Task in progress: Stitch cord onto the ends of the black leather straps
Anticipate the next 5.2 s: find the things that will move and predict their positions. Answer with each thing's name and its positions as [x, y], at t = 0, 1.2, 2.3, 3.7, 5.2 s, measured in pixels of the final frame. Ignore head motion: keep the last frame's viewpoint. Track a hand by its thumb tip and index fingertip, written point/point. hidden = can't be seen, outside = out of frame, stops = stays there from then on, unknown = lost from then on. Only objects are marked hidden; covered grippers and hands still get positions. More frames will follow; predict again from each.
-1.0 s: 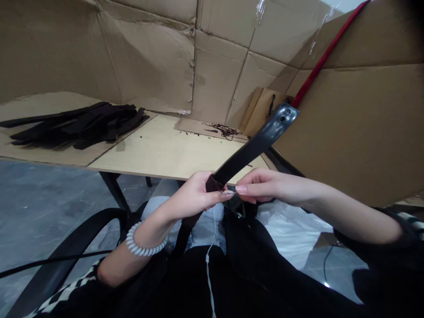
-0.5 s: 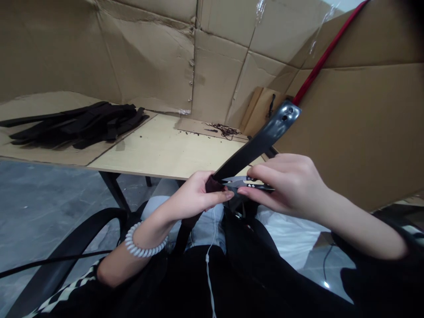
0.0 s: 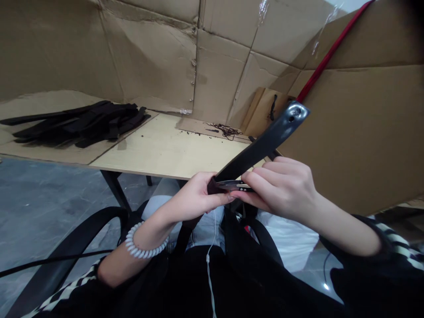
thread snips: [238, 185] [230, 186] [240, 187] [246, 190] [242, 193]
left hand: [241, 197]/[225, 200] [237, 199]/[220, 196] [231, 197]/[221, 194] [234, 199]/[227, 194] [228, 198]/[223, 194]
right hand: [231, 191]/[254, 188] [226, 189]/[252, 194] [233, 193]/[254, 194] [236, 196]/[254, 197] [235, 197]/[256, 202]

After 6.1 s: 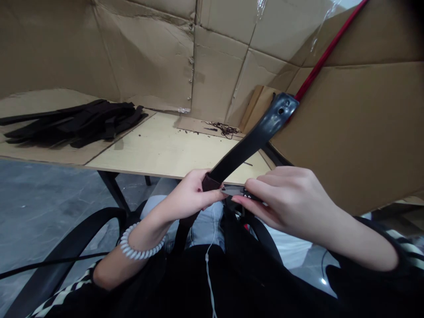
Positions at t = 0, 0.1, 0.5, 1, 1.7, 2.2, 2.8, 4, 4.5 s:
black strap with brown cord wrapping: [215, 178] [215, 178] [209, 159] [201, 115] [198, 120] [202, 138] [201, 163] stops
thread snips: [244, 192] [246, 192] [247, 183] [226, 171] stops
flat metal strip tool: [248, 163] [248, 163] [248, 163] [248, 163] [248, 163] [248, 163] [248, 163] [265, 145] hidden
long dark brown cord: hidden hidden [224, 189] [232, 158] [231, 162] [235, 163] [202, 144] stops
left hand: [232, 197]/[221, 193] [233, 197]/[222, 193] [230, 175]/[217, 176] [217, 115]/[215, 112] [205, 129]/[202, 123] [223, 124]/[214, 126] [211, 143]/[211, 163] [213, 160]/[210, 165] [207, 174]/[205, 173]
right hand: [238, 197]/[262, 203] [238, 197]/[263, 204] [238, 188]/[244, 179] [226, 165]/[227, 170] [224, 165]/[226, 168] [225, 165]/[226, 169] [232, 160]/[232, 164] [242, 145]/[242, 145] [205, 163]/[200, 168]

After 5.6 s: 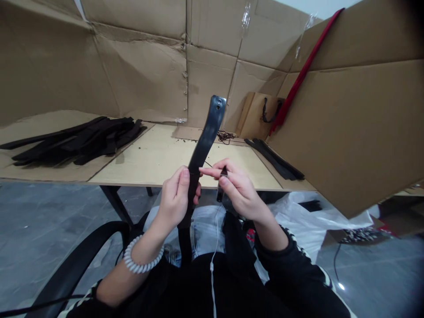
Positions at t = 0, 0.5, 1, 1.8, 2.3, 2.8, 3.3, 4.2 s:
black strap with brown cord wrapping: [193, 177] [194, 177] [198, 180] [200, 178] stops
flat metal strip tool: [222, 184] [243, 201] [252, 164] [240, 167] [237, 168] [247, 157] [237, 168] [216, 155]
left hand: [187, 169]/[199, 179] [191, 170]/[200, 181] [195, 172]/[203, 184] [197, 177]/[201, 195] [197, 177]/[199, 195] [199, 177]/[202, 193] stops
right hand: [220, 178]/[201, 172] [260, 190]/[214, 169] [218, 172]/[214, 164] [206, 175]/[211, 180] [205, 177]/[209, 182] [211, 168]/[220, 149] [205, 177]/[210, 177] [199, 174]/[232, 114]

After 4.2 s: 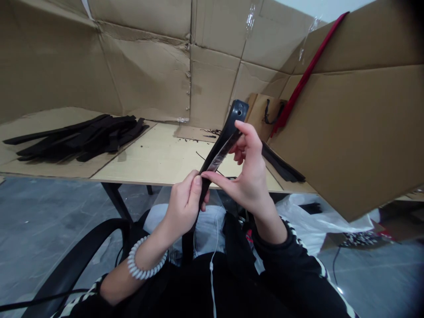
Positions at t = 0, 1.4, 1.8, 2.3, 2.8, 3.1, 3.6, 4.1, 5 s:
flat metal strip tool: [222, 154] [220, 149] [214, 147] [217, 152] [223, 150] [225, 150] [224, 150] [224, 150] [221, 147]
left hand: [201, 176]/[206, 192] [196, 169]/[208, 179] [195, 168]/[209, 176] [197, 170]/[207, 181] [195, 171]/[210, 180] stops
right hand: [202, 173]/[238, 114] [209, 163]/[234, 118] [202, 163]/[220, 117] [204, 166]/[233, 120] [207, 164]/[242, 117] [209, 166]/[244, 116] [210, 164]/[240, 121] [210, 163]/[240, 120] [205, 166]/[230, 116]

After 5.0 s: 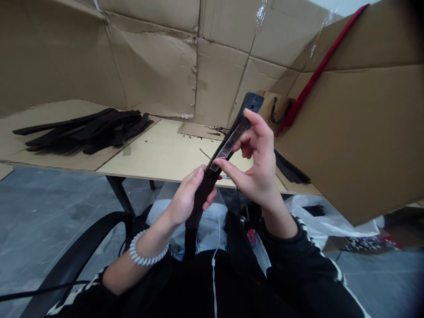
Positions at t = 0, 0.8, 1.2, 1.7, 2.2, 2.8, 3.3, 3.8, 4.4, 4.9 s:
flat metal strip tool: [231, 144] [220, 151] [222, 157] [230, 149] [215, 158] [226, 151] [228, 150] [228, 151] [225, 148] [224, 151]
right hand: [213, 162]/[242, 111] [214, 160]/[231, 124] [229, 149]/[235, 133] [238, 138]/[245, 123] [221, 149]/[221, 133] [237, 139]/[240, 125] [238, 135]/[244, 123] [238, 138]/[243, 123] [233, 135]/[237, 120] [230, 139]/[234, 125]

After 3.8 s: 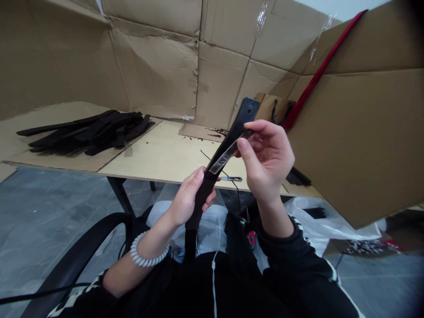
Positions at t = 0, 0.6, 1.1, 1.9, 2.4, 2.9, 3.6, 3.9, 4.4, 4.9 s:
black strap with brown cord wrapping: [209, 179] [208, 178] [208, 179] [200, 139] [154, 111] [73, 121] [84, 122] stops
flat metal strip tool: [229, 153] [227, 150] [227, 152] [255, 166] [250, 169] stops
plain black strap: hidden hidden hidden hidden hidden [281, 159] [287, 164] [289, 161] [241, 133] [200, 170]
left hand: [204, 168]/[217, 181] [204, 166]/[217, 178] [199, 173]/[219, 183] [167, 188]/[166, 178] [136, 149]/[125, 141] [104, 115]/[79, 120] [111, 109]/[97, 104] [167, 117]/[160, 103] [212, 143]/[206, 134] [209, 168]/[210, 165]
right hand: [239, 141]/[244, 127] [234, 137]/[238, 123] [232, 141]/[236, 128] [259, 157]/[263, 155] [258, 165]/[261, 164] [282, 171]/[291, 170] [296, 175]/[304, 177] [300, 171]/[308, 173] [256, 158]/[257, 157] [234, 175]/[229, 173]

